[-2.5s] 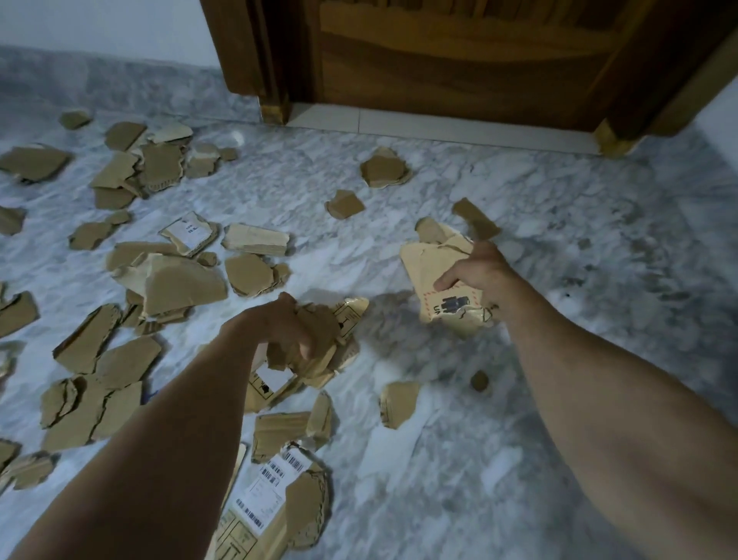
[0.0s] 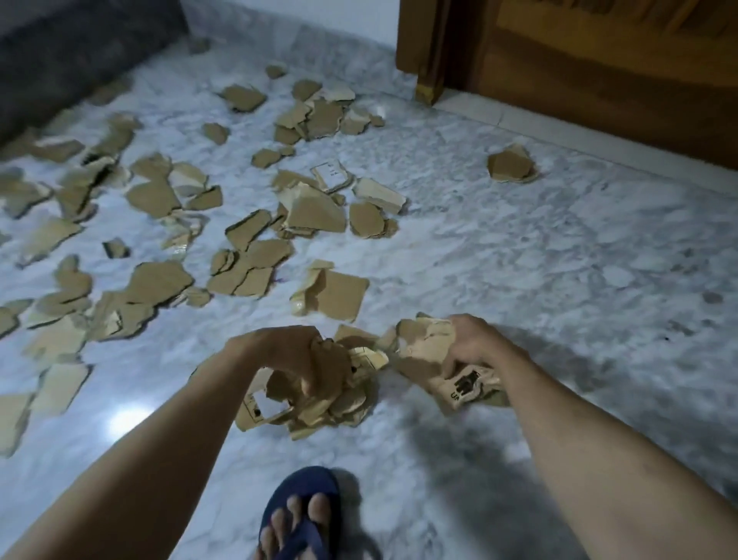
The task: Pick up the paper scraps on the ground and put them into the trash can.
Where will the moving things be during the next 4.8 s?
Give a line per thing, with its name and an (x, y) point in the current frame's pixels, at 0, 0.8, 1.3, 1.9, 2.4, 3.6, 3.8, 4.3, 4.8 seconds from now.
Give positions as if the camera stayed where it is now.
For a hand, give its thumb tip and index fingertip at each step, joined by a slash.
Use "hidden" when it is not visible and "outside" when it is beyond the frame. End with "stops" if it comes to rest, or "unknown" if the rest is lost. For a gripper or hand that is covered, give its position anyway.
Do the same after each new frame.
bunch of cardboard scraps with barcode label: (317, 387) (268, 394) (266, 382) (282, 374) (219, 385) (279, 372) (271, 379) (261, 348) (255, 354)
bunch of cardboard scraps with black and red print: (447, 364) (379, 324) (341, 309) (355, 285) (362, 344) (395, 358) (386, 360) (403, 314) (358, 358)
left hand: (309, 395)/(320, 368) (265, 409)/(268, 376) (297, 378)/(291, 365) (287, 377)/(285, 366) (236, 387)/(222, 378) (290, 380)/(290, 358) (284, 384)/(285, 358) (277, 349)/(271, 330) (273, 350)/(271, 325)
right hand: (441, 380)/(442, 341) (374, 336)/(373, 301) (336, 313)/(346, 262) (344, 292)/(359, 271) (361, 357)/(362, 318) (390, 370)/(391, 301) (382, 379)/(388, 320) (393, 323)/(403, 290) (350, 373)/(366, 345)

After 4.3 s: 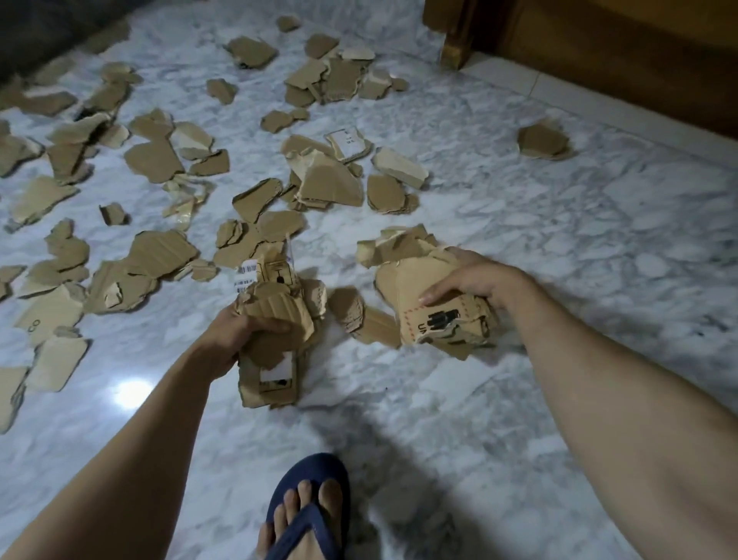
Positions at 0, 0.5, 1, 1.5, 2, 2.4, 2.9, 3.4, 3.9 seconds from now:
bunch of cardboard scraps with barcode label: (274, 329) (268, 336) (270, 320) (260, 305) (251, 250) (272, 236) (281, 234) (284, 226) (306, 181)
bunch of cardboard scraps with black and red print: (429, 298) (377, 343) (405, 285) (363, 302) (376, 222) (375, 215) (364, 222) (395, 196) hidden
left hand: (292, 331)/(285, 310) (288, 332)/(285, 305) (277, 320)/(277, 303) (280, 294)/(222, 259) (267, 257)/(261, 246) (290, 240)/(268, 231) (296, 241)/(294, 230) (298, 227)/(292, 216) (320, 181)/(310, 175)
right hand: (420, 308)/(427, 273) (369, 359)/(384, 330) (396, 294)/(401, 263) (363, 321)/(364, 278) (362, 230)/(377, 205) (356, 217)/(388, 206) (348, 226)/(360, 219) (382, 201)/(389, 198) unknown

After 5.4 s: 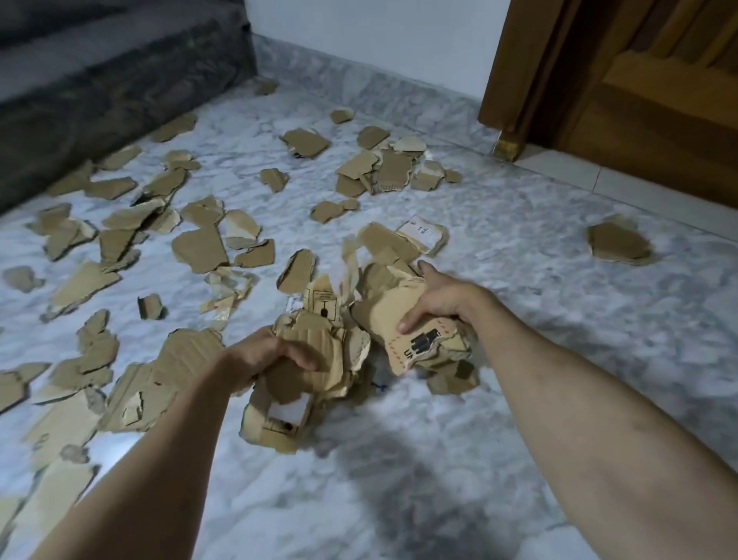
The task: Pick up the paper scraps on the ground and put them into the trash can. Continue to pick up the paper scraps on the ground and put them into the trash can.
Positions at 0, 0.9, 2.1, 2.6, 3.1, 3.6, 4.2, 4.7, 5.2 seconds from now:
bunch of cardboard scraps with barcode label: (306, 367) (301, 352) (354, 322) outside hidden hidden hidden hidden hidden
bunch of cardboard scraps with black and red print: (409, 321) (389, 305) (471, 286) outside hidden hidden hidden hidden hidden
left hand: (318, 374)/(325, 363) (309, 360)/(322, 362) (367, 323)/(363, 319) outside unknown
right hand: (402, 333)/(420, 267) (373, 320)/(395, 249) (455, 296)/(483, 266) outside unknown

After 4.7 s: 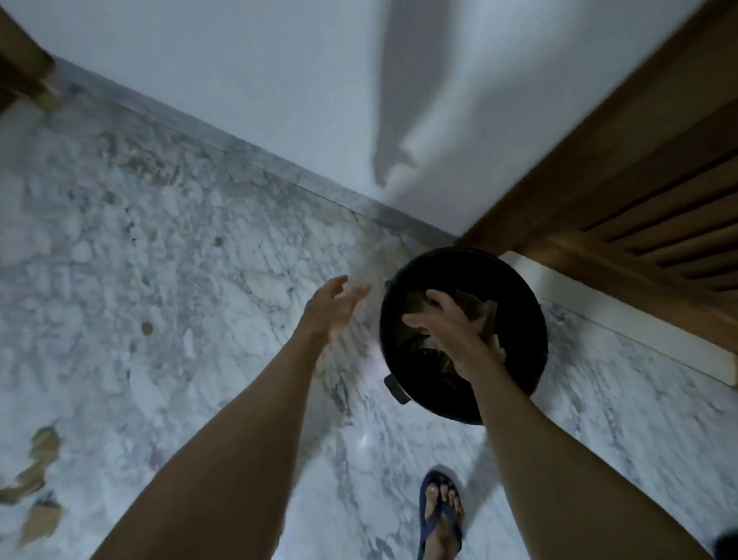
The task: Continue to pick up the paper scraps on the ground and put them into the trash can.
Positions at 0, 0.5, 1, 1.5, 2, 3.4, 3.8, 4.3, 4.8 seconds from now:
small bunch of plain brown cardboard scraps: hidden (31, 451) (31, 451) (31, 451) (18, 463) (16, 477) (39, 522) outside outside
left hand: (370, 283)/(348, 274) outside outside outside outside (27, 469)/(19, 477) (39, 501)/(48, 542) outside outside
right hand: (403, 318)/(423, 293) outside outside outside outside outside outside outside outside

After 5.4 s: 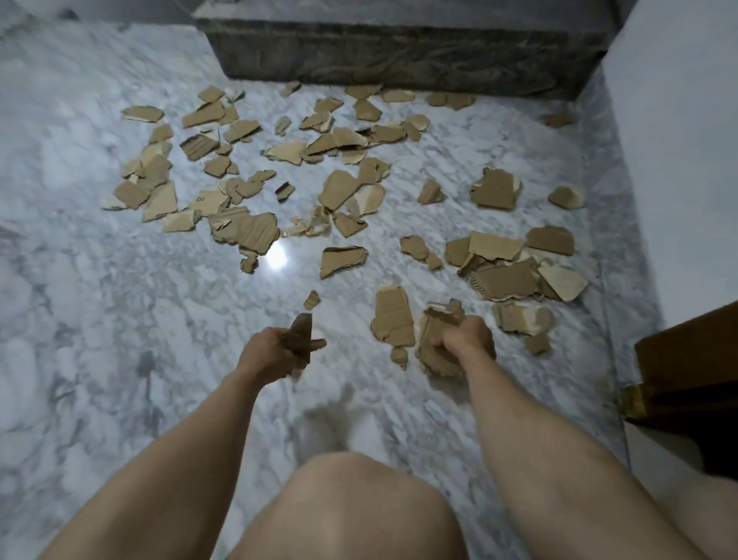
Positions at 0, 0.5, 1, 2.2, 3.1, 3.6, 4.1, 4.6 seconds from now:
stack of brown corrugated cardboard scraps: (443, 339) (387, 331) (393, 324) (501, 297) (520, 298) (556, 266) (515, 324) (534, 290)
small bunch of plain brown cardboard scraps: (300, 341) (325, 360) (339, 343) (465, 268) (478, 265) (453, 235) (430, 254) (428, 259)
left hand: (302, 366)/(304, 356) (322, 376)/(317, 375) (343, 346)/(324, 346) (460, 263)/(467, 243) (494, 262)/(492, 234) (465, 240)/(463, 231) (442, 262)/(431, 254) (436, 263)/(426, 245)
right hand: (434, 339)/(451, 333) (382, 331)/(415, 306) (394, 319)/(407, 302) (492, 295)/(530, 276) (510, 293)/(543, 263) (541, 264)/(574, 258) (501, 327)/(535, 302) (515, 290)/(548, 283)

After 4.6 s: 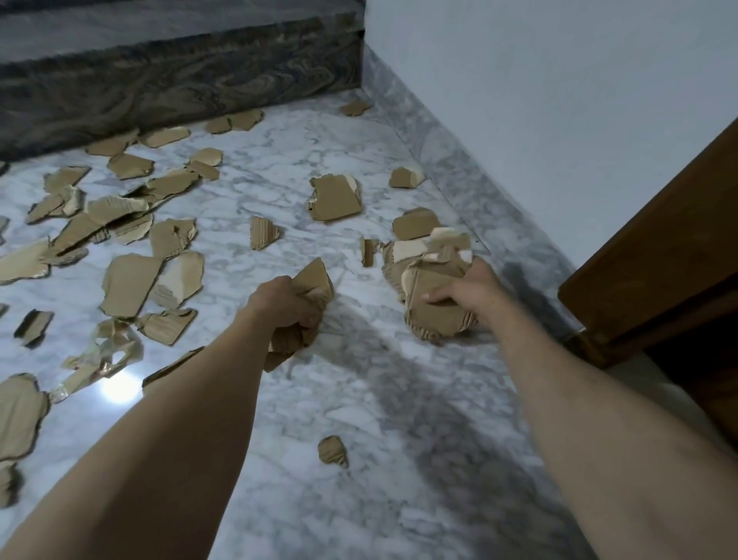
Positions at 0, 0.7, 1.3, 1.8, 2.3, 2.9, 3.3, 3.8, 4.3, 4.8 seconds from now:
stack of brown corrugated cardboard scraps: (436, 289) (335, 350) (356, 330) (406, 273) (452, 223) (425, 233) (434, 219) (399, 301) (392, 281) (402, 229)
small bunch of plain brown cardboard scraps: (301, 312) (192, 398) (236, 338) (328, 272) (385, 247) (381, 248) (360, 256) (326, 220) (330, 228) (329, 215)
left hand: (313, 313)/(290, 296) (217, 398)/(173, 371) (257, 341)/(239, 339) (348, 265)/(335, 274) (400, 230)/(367, 242) (387, 235)/(368, 242) (374, 243)/(364, 245) (343, 198)/(323, 204) (343, 214)/(328, 208) (347, 201)/(327, 204)
right hand: (418, 300)/(443, 272) (317, 361)/(327, 320) (336, 335)/(371, 302) (385, 270)/(437, 249) (442, 231)/(447, 206) (421, 243)/(427, 209) (424, 223)/(436, 198) (404, 299)/(401, 271) (393, 280)/(398, 261) (389, 232)/(411, 207)

